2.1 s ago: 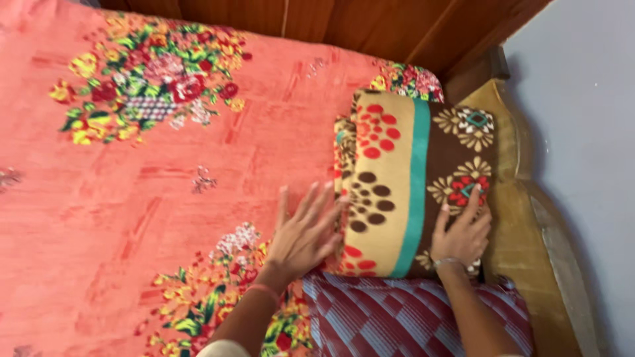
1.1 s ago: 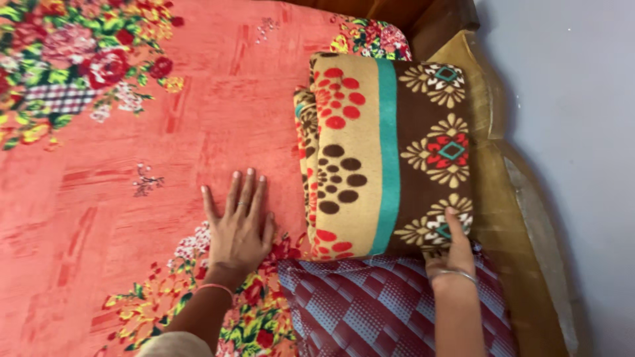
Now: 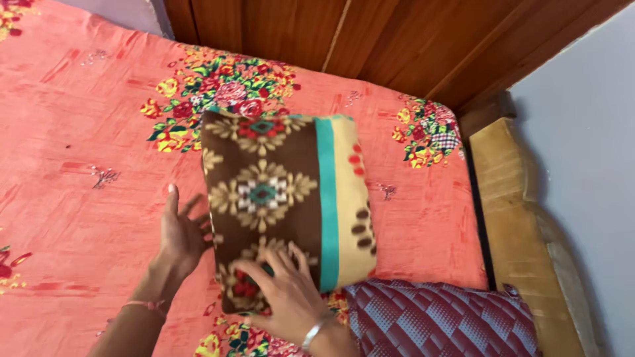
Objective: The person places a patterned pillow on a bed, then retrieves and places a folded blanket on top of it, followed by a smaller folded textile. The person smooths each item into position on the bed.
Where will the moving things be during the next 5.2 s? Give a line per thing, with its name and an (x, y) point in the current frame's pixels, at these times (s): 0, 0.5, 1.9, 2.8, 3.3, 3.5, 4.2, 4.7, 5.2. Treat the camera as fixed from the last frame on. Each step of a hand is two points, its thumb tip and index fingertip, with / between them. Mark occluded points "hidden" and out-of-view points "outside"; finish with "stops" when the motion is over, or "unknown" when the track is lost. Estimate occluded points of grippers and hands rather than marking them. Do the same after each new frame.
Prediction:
folded brown and tan floral blanket: (288, 203) (278, 213) (277, 184) (318, 264) outside outside outside outside outside
left hand: (175, 188)/(204, 194) (289, 153)/(275, 114) (259, 199)/(238, 166) (223, 273)/(226, 247) (238, 326)/(216, 263) (270, 308)/(235, 271) (211, 292)/(192, 316) (294, 253)/(258, 261) (301, 291)/(244, 281)
right hand: (247, 317)/(241, 262) (297, 155)/(299, 127) (326, 200)/(350, 175) (365, 348)/(387, 265) outside/(352, 343) outside/(400, 300) outside/(306, 356) outside/(280, 349) (375, 350)/(392, 306)

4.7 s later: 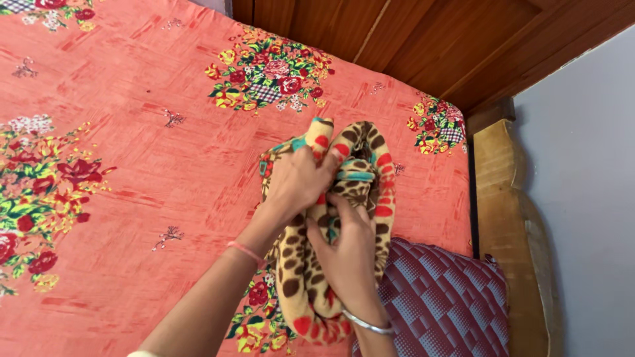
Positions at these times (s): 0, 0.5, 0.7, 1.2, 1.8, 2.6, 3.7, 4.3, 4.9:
folded brown and tan floral blanket: (325, 226) (330, 227) (311, 225) (302, 227) (342, 271) (292, 274) (299, 271) (302, 282) (332, 265)
left hand: (335, 156)/(308, 166) (340, 172)/(303, 168) (361, 180)/(303, 176) (338, 189)/(278, 160) (295, 210)/(299, 213) (254, 238)/(215, 206) (299, 236)/(277, 192) (271, 268)/(256, 260) (295, 277)/(277, 266)
right hand: (309, 218)/(327, 193) (381, 208)/(393, 200) (326, 226)/(350, 194) (387, 258)/(369, 251) (407, 259)/(369, 249) (379, 241)/(360, 246) (311, 237)/(335, 212) (354, 300)/(360, 295) (386, 313)/(394, 288)

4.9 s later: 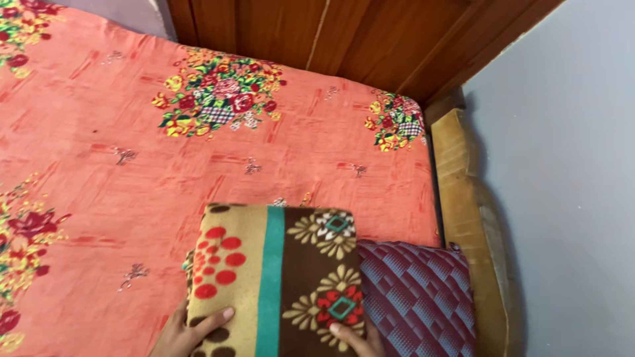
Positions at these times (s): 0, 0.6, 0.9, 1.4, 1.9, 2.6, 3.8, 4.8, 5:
folded brown and tan floral blanket: (276, 288) (399, 168) (396, 173) (403, 177) (399, 174) (395, 171) outside stops
left hand: (232, 309)/(219, 298) (368, 164)/(352, 160) (369, 193)/(347, 191) (377, 202)/(355, 194) (400, 173)/(400, 150) (395, 188)/(397, 166) (327, 294)/(325, 218) unknown
right hand: (336, 327)/(347, 298) (438, 183)/(436, 185) (426, 198)/(437, 201) (434, 207)/(452, 210) (415, 173)/(432, 158) (407, 180)/(417, 162) (404, 303)/(433, 259) unknown

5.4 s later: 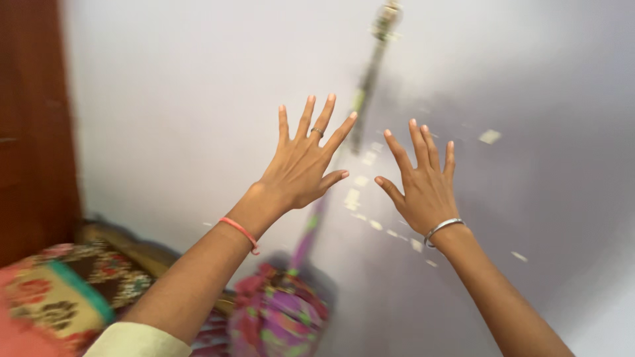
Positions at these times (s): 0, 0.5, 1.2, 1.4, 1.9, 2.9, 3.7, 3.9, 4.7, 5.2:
left hand: (349, 176)/(353, 116) (607, 196)/(608, 128) outside outside unknown
right hand: (375, 180)/(387, 133) (607, 216)/(632, 161) outside outside unknown

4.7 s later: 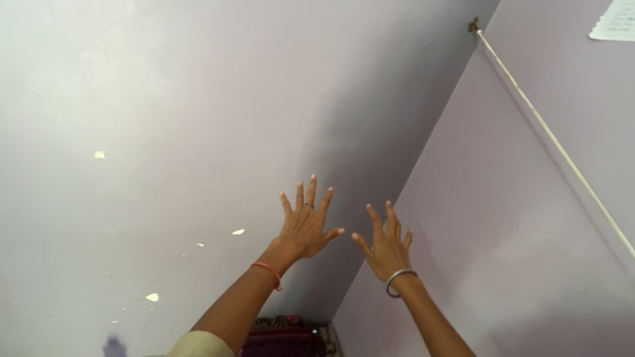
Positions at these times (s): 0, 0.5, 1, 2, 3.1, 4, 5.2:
folded maroon and navy fringed shawl: (283, 342) (283, 342) (283, 342) (340, 291) (339, 282) (303, 230) outside
left hand: (344, 231)/(330, 189) (337, 239)/(319, 204) (356, 277)/(336, 250) (321, 318)/(295, 314) (329, 306)/(320, 278) (283, 201)/(271, 181) outside
right hand: (353, 234)/(370, 208) (350, 240)/(359, 216) (363, 276)/(372, 256) (372, 317)/(374, 323) (364, 267)/(362, 270) (359, 198)/(347, 196) outside/(27, 157)

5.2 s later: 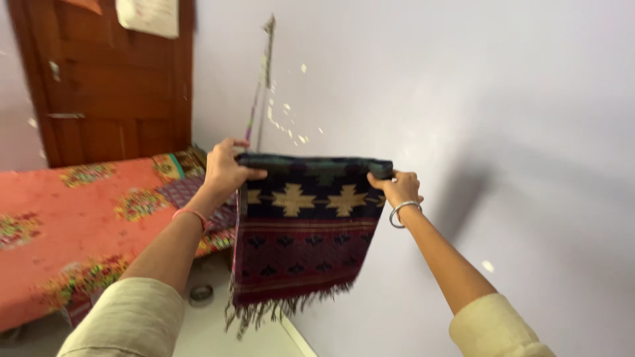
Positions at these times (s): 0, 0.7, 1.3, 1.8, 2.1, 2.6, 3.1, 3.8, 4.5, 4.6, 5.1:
folded maroon and navy fringed shawl: (306, 233) (177, 210) (132, 176) (123, 147) (117, 156) (92, 147) (92, 152) (108, 174) (109, 210) (112, 219) (120, 217)
left hand: (264, 175)/(247, 144) (117, 175)/(111, 160) (80, 148)/(74, 138) (82, 131)/(73, 121) (76, 137)/(70, 127) (60, 131)/(55, 122) (64, 136)/(59, 128) (79, 165)/(75, 158) (83, 228)/(89, 220) (84, 242)/(89, 239) (119, 222)/(115, 215)
right hand: (366, 176)/(378, 178) (234, 165)/(242, 167) (175, 140)/(182, 136) (157, 130)/(159, 117) (149, 132)/(149, 124) (131, 141)/(133, 131) (130, 138)/(128, 130) (140, 161)/(137, 157) (145, 215)/(141, 209) (150, 222)/(143, 222) (121, 220)/(121, 214)

